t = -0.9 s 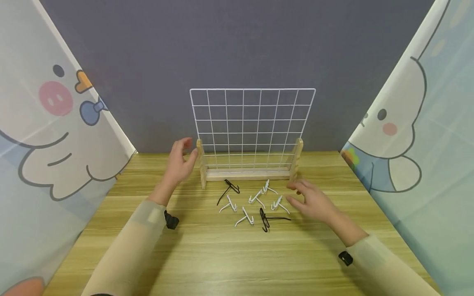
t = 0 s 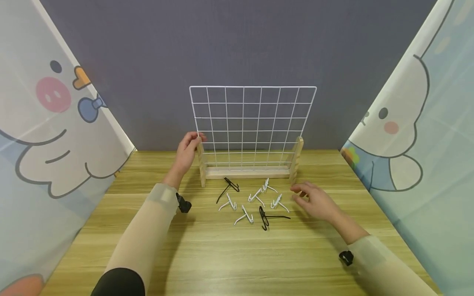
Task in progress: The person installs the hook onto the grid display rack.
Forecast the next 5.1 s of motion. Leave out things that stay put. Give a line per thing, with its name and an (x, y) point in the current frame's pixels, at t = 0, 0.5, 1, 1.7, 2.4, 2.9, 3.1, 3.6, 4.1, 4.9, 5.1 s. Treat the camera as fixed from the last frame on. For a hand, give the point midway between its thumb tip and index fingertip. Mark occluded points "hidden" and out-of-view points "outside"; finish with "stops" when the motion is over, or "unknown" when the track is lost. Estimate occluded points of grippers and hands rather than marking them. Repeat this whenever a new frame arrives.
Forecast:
white metal hook: (278, 202) (278, 202) (278, 202) (278, 202) (279, 202) (279, 201) (279, 201) (280, 202) (280, 201) (280, 190) (280, 184)
right hand: (294, 196) (294, 194) (287, 202) (283, 208) (284, 208) (285, 208) (285, 207) (285, 208) (285, 208) (285, 199) (285, 191)

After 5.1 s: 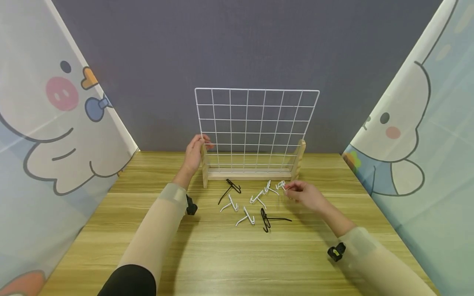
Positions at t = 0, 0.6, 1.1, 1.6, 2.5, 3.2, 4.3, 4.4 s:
white metal hook: (281, 186) (285, 167) (288, 155) (289, 143) (286, 124) stops
right hand: (286, 193) (288, 176) (288, 163) (289, 149) (285, 129) stops

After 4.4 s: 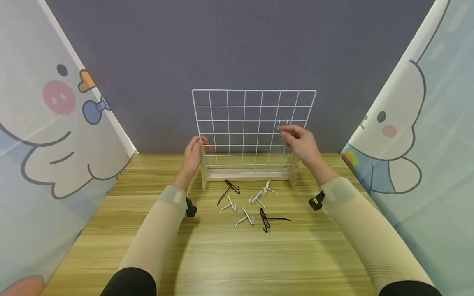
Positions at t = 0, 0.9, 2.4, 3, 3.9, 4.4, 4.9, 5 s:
right hand: (281, 130) (286, 130) (279, 180) (277, 194) (273, 191) stops

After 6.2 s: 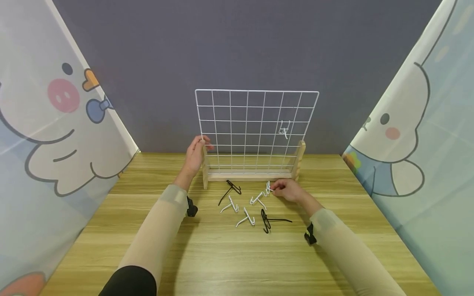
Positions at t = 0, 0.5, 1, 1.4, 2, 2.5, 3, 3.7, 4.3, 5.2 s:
white metal hook: (269, 188) (270, 188) (272, 183) (276, 179) (275, 173) (267, 162) (255, 148) (242, 131) (239, 125) (240, 127)
right hand: (273, 194) (274, 194) (277, 191) (279, 186) (277, 182) (267, 170) (254, 155) (240, 136) (234, 129) (237, 130)

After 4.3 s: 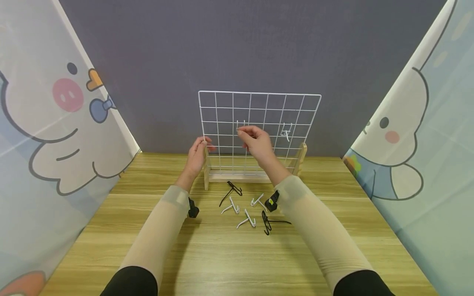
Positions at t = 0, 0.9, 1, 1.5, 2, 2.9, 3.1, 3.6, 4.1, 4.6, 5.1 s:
right hand: (237, 130) (239, 131) (239, 131) (240, 132) (248, 143) (269, 195) (273, 203) (276, 218) (275, 225) (276, 228) (275, 229)

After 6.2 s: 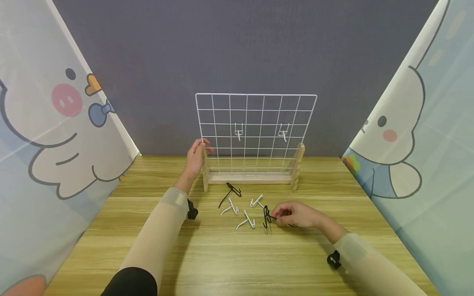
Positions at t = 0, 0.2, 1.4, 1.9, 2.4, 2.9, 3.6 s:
black metal hook: (269, 216) (269, 211) (284, 166) (299, 149) (303, 135) (301, 129) (298, 131)
right hand: (276, 225) (276, 219) (288, 176) (303, 158) (306, 142) (303, 136) (301, 137)

